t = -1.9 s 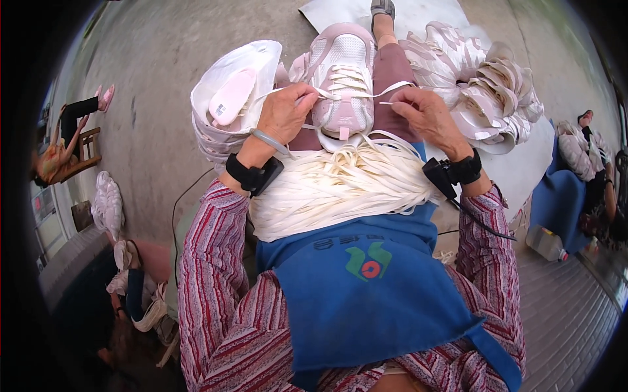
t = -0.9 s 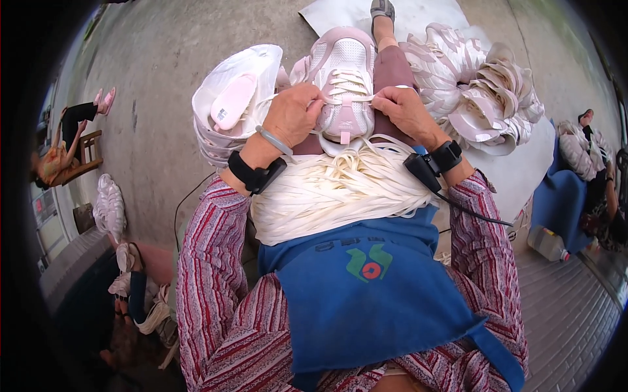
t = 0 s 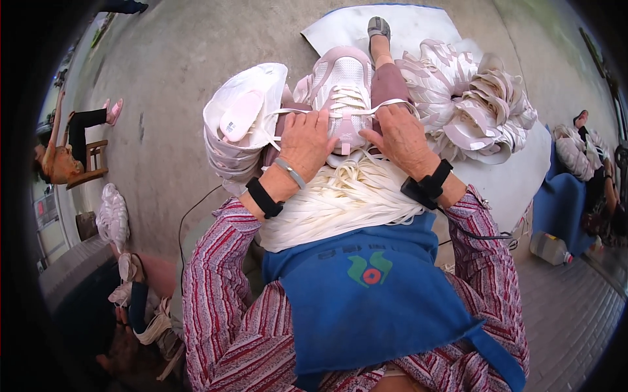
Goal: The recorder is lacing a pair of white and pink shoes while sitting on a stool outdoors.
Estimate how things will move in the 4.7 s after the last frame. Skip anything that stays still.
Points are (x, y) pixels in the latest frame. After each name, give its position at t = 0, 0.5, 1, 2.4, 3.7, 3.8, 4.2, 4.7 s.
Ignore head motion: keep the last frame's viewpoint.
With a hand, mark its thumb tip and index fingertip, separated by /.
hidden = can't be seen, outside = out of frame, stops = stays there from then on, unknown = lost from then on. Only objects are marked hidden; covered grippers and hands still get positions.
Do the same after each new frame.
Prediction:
white and pink shoe upper: (344, 100) (346, 95) (348, 97) (348, 84) (340, 99) stops
white shoelace: (347, 108) (347, 102) (355, 106) (357, 93) (340, 113) (343, 114) stops
left hand: (334, 141)/(326, 110) (327, 127)/(321, 106) (334, 131)/(329, 122) (336, 113)/(335, 101) (329, 129)/(324, 114) (327, 131)/(322, 111) (313, 113)/(311, 102) (299, 106)/(297, 106)
right hand: (366, 130)/(381, 118) (368, 128)/(372, 121) (373, 130)/(371, 124) (345, 117)/(348, 112) (382, 181)/(385, 189) (381, 189)/(383, 198) (367, 178)/(367, 176) (332, 184)/(330, 181)

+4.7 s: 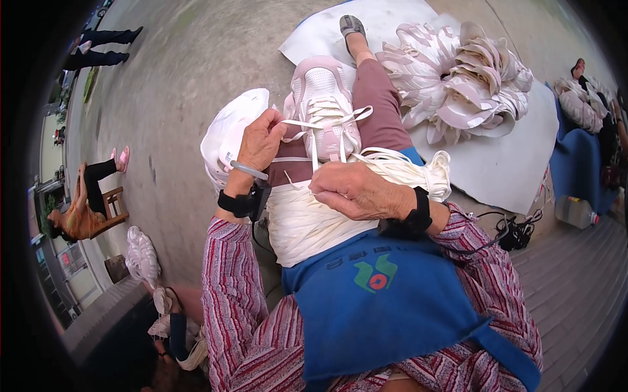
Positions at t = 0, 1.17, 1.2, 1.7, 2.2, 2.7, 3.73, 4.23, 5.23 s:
left hand: (284, 125)/(283, 125) (308, 140)/(300, 123) (308, 140)/(300, 122) (309, 141)/(316, 163) (330, 150)/(336, 157) (324, 169)/(323, 174) (323, 188)/(319, 173) (351, 197)/(349, 208) (263, 154)/(272, 165)
right hand: (322, 195)/(321, 192) (349, 200)/(349, 196) (353, 198)/(354, 195) (316, 220)/(321, 216) (314, 225)/(312, 219) (360, 113)/(362, 108) (342, 92)/(341, 93) (360, 152)/(364, 163) (376, 147)/(383, 151)

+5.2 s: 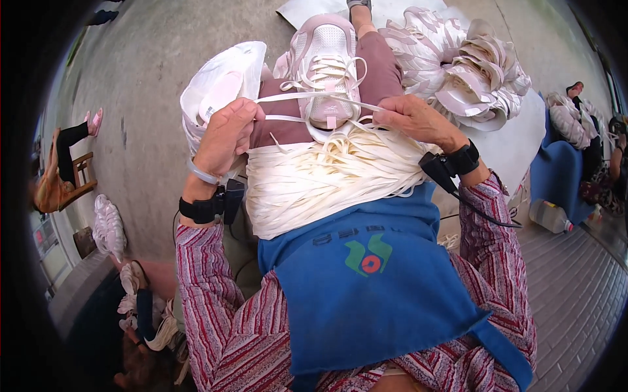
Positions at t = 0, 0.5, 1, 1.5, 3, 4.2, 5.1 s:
left hand: (253, 108)/(261, 121) (260, 125)/(260, 137) (255, 122)/(254, 125) (231, 101)/(230, 119) (330, 178)/(332, 186) (250, 107)/(251, 103) (284, 100)/(284, 97)
right hand: (379, 116)/(383, 123) (384, 112)/(386, 127) (399, 106)/(403, 116) (411, 101)/(407, 95) (355, 105)/(348, 97) (398, 106)/(403, 108) (400, 100)/(396, 88)

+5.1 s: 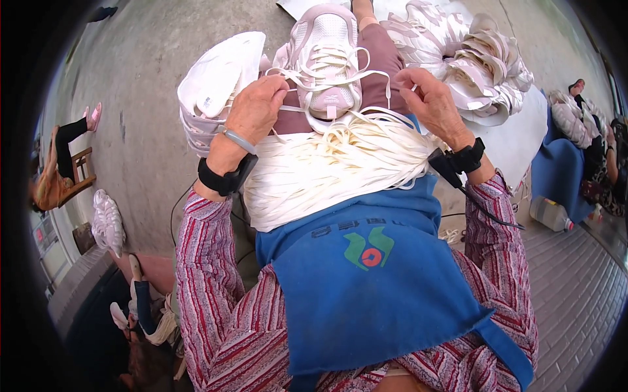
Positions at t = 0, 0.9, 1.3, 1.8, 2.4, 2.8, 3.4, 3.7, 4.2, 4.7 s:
white shoelace: (330, 79) (331, 77) (331, 78) (332, 76) (331, 75) (332, 72) (330, 68) (331, 67) (328, 74) (330, 75)
left hand: (283, 90)/(283, 87) (294, 88)/(295, 87) (292, 88)/(293, 89) (294, 88)/(295, 90) (306, 90)/(300, 95) (312, 99)/(305, 86) (304, 92)/(310, 85) (307, 95)/(312, 89) (359, 134)/(360, 129) (310, 80)/(305, 77)
right hand: (402, 92)/(398, 79) (370, 85)/(371, 83) (365, 83)/(368, 85) (362, 85)/(366, 86) (355, 86)/(361, 84) (355, 99)/(369, 86) (371, 89)/(376, 83) (378, 80)/(373, 71) (356, 78)/(354, 70) (367, 79)/(364, 71)

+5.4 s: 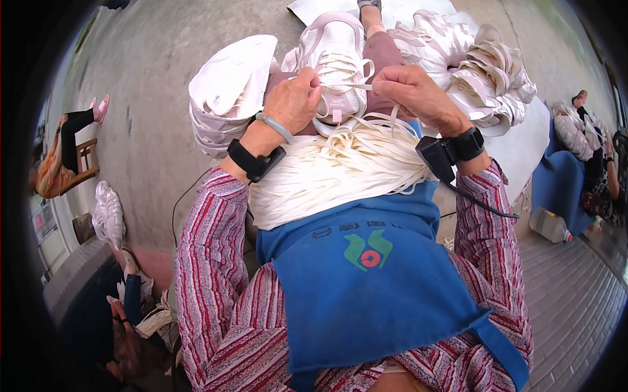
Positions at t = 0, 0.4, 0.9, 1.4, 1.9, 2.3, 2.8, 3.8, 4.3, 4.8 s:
left hand: (318, 88)/(312, 84) (294, 87)/(290, 87) (311, 84)/(307, 83) (304, 87)/(300, 89) (347, 98)/(346, 91) (350, 94)/(348, 89) (354, 96)/(355, 93) (328, 91)/(326, 93) (326, 59)/(326, 51) (310, 88)/(305, 87)
right hand: (378, 87)/(377, 99) (397, 76)/(394, 85) (396, 90)/(392, 93) (377, 102)/(376, 95) (373, 92)/(375, 90) (373, 93)/(372, 92) (371, 99)/(371, 96) (353, 95)/(369, 80) (363, 77)/(366, 71) (365, 74)/(366, 68)

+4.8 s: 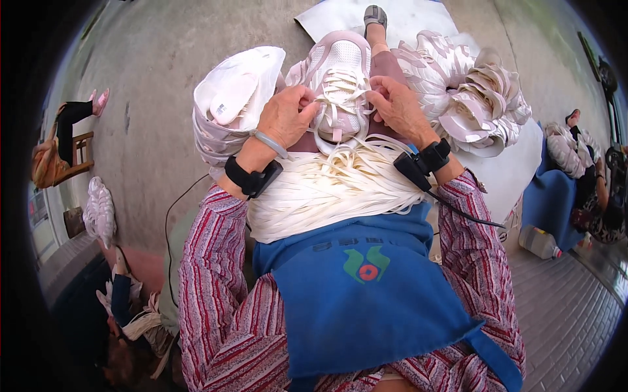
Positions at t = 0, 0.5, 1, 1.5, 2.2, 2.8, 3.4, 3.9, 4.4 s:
white and pink shoe upper: (341, 87) (342, 85) (341, 89) (340, 81) (338, 83) (339, 74) (341, 82) stops
left hand: (316, 104)/(311, 102) (318, 81)/(312, 81) (314, 82)/(311, 82) (309, 122)/(305, 125) (323, 127)/(317, 116) (326, 123)/(317, 110) (329, 128)/(317, 119) (332, 136)/(320, 122) (330, 134)/(319, 123)
right hand: (370, 94)/(371, 88) (369, 92)/(368, 92) (365, 84)/(362, 79) (358, 106)/(355, 99) (364, 109)/(371, 87) (366, 102)/(372, 83) (364, 117)/(373, 96) stops

